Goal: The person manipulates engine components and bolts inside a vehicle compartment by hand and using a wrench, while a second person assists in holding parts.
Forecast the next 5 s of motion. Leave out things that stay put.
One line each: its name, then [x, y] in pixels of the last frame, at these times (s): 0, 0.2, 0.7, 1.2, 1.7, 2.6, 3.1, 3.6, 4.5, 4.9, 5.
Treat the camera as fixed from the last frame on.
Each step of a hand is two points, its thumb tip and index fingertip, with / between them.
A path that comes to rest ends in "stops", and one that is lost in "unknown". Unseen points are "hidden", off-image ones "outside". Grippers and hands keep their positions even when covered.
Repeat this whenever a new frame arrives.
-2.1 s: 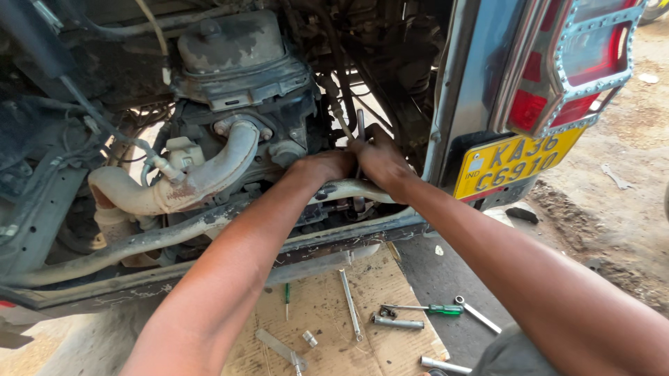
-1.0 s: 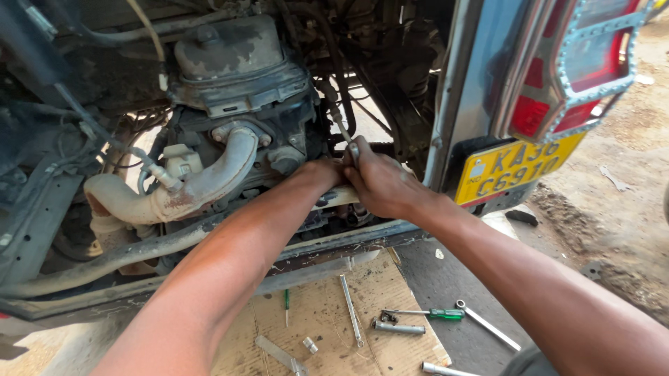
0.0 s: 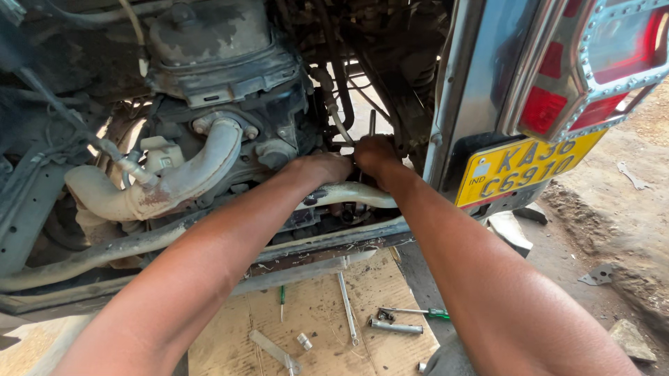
silver ratchet wrench: [371, 134] [364, 133] [365, 138] [358, 140] [358, 140] [355, 146] [367, 119] [360, 136] stops
left hand: [345, 189]/[347, 180] [344, 190]/[345, 180] [342, 188]/[343, 180] [340, 185]/[341, 180] [338, 191]/[338, 182] [341, 208]/[347, 196] [337, 200]/[344, 182] [335, 203]/[342, 180] [332, 205]/[342, 174] stops
right hand: [356, 141]/[367, 146] [348, 156]/[354, 160] [353, 163]/[357, 164] [350, 178]/[351, 178] [349, 181]/[350, 182] [344, 160]/[364, 165] [356, 144]/[382, 123] [350, 169]/[353, 173] [355, 172]/[359, 175] [347, 171]/[358, 163] [347, 174]/[354, 175]

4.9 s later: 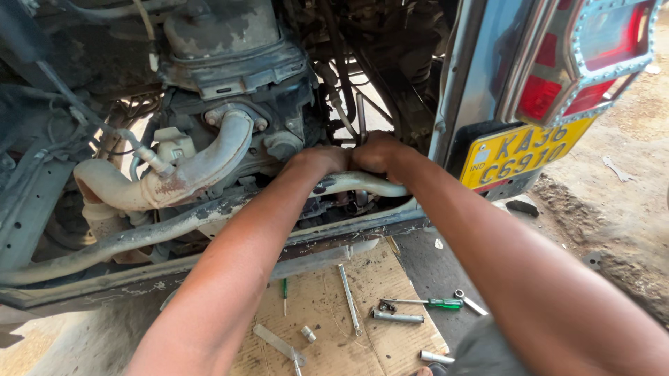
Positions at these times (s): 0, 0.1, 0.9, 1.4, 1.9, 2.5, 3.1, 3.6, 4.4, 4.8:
silver ratchet wrench: [362, 127] [362, 131] [372, 120] [378, 127] [365, 133] [370, 128] [370, 135] [370, 126] [373, 146] [372, 113]
right hand: [354, 164]/[364, 155] [354, 166]/[360, 167] [362, 135]/[375, 136] [356, 146]/[363, 149] [355, 173]/[362, 169] [363, 162]/[365, 158] [360, 166]/[365, 167] [360, 166]/[361, 169] [358, 149]/[371, 160] [363, 111]/[373, 116]

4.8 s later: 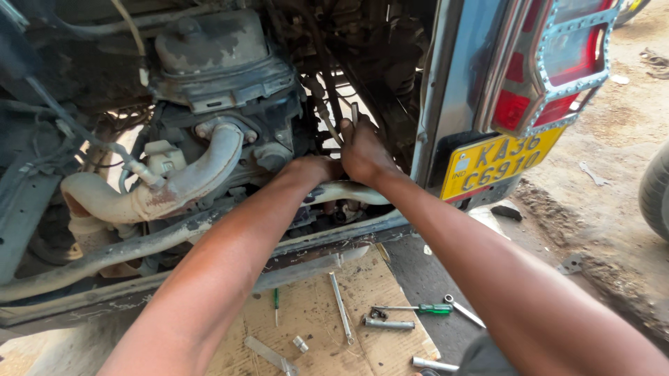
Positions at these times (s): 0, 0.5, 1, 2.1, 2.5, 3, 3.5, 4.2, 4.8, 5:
silver ratchet wrench: [354, 123] [358, 129] [355, 140] [345, 152] [357, 134] [361, 133] [362, 137] [355, 136] [355, 146] [355, 146]
right hand: [346, 122]/[356, 126] [350, 143]/[356, 149] [346, 172]/[346, 171] [336, 166]/[346, 165] [348, 152]/[350, 153] [350, 162]/[352, 163] [345, 162]/[356, 151] [349, 173]/[352, 173] [346, 175]/[351, 175] [344, 177]/[350, 176]

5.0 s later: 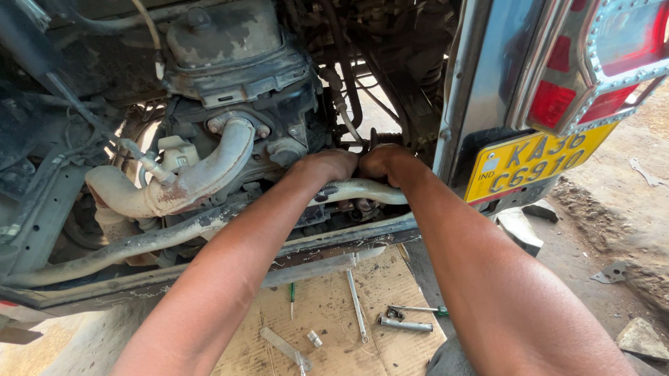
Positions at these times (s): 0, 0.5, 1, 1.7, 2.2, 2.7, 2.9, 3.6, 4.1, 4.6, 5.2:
silver ratchet wrench: [373, 141] [370, 137] [370, 136] [368, 141] [372, 137] [368, 130] [369, 129] [381, 134] [365, 152] [373, 143] [382, 131]
left hand: [347, 197]/[349, 176] [352, 177]/[353, 171] [345, 203]/[354, 172] [343, 201]/[352, 172] [352, 180]/[353, 171] unknown
right hand: [361, 173]/[367, 172] [362, 173]/[368, 174] [363, 177]/[369, 179] [365, 175]/[371, 176] [366, 172]/[368, 175] [360, 174]/[361, 176] [360, 175]/[360, 170] [372, 152]/[379, 141] [356, 165]/[349, 167] [365, 147]/[371, 138] [360, 154]/[371, 154]

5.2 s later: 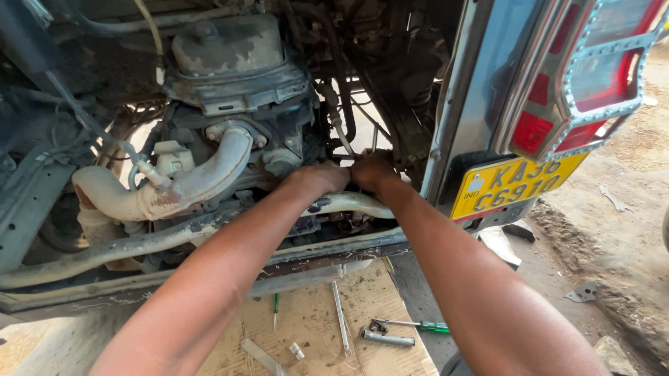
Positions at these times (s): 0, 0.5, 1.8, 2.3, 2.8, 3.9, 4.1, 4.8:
silver ratchet wrench: [374, 144] [365, 148] [362, 150] [365, 147] [364, 169] [360, 153] stops
right hand: [352, 165]/[362, 165] [353, 174]/[363, 172] [353, 181]/[358, 181] [349, 179]/[359, 182] [345, 178]/[360, 196] [356, 178]/[358, 182] [354, 181]/[356, 185] [350, 179]/[356, 173]

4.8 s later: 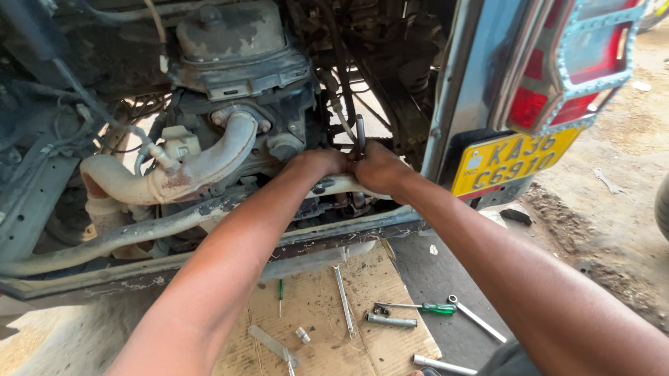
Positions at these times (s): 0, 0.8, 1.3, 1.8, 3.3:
silver ratchet wrench: [361, 141] [387, 196] [328, 340] [260, 349] [260, 349]
left hand: [344, 191]/[344, 182] [363, 165]/[363, 150] [350, 161]/[346, 152] [325, 168]/[324, 166] [325, 171]/[324, 179]
right hand: [350, 165]/[356, 160] [349, 136]/[358, 137] [371, 182]/[364, 172] [341, 174]/[350, 175] [360, 195]/[358, 188]

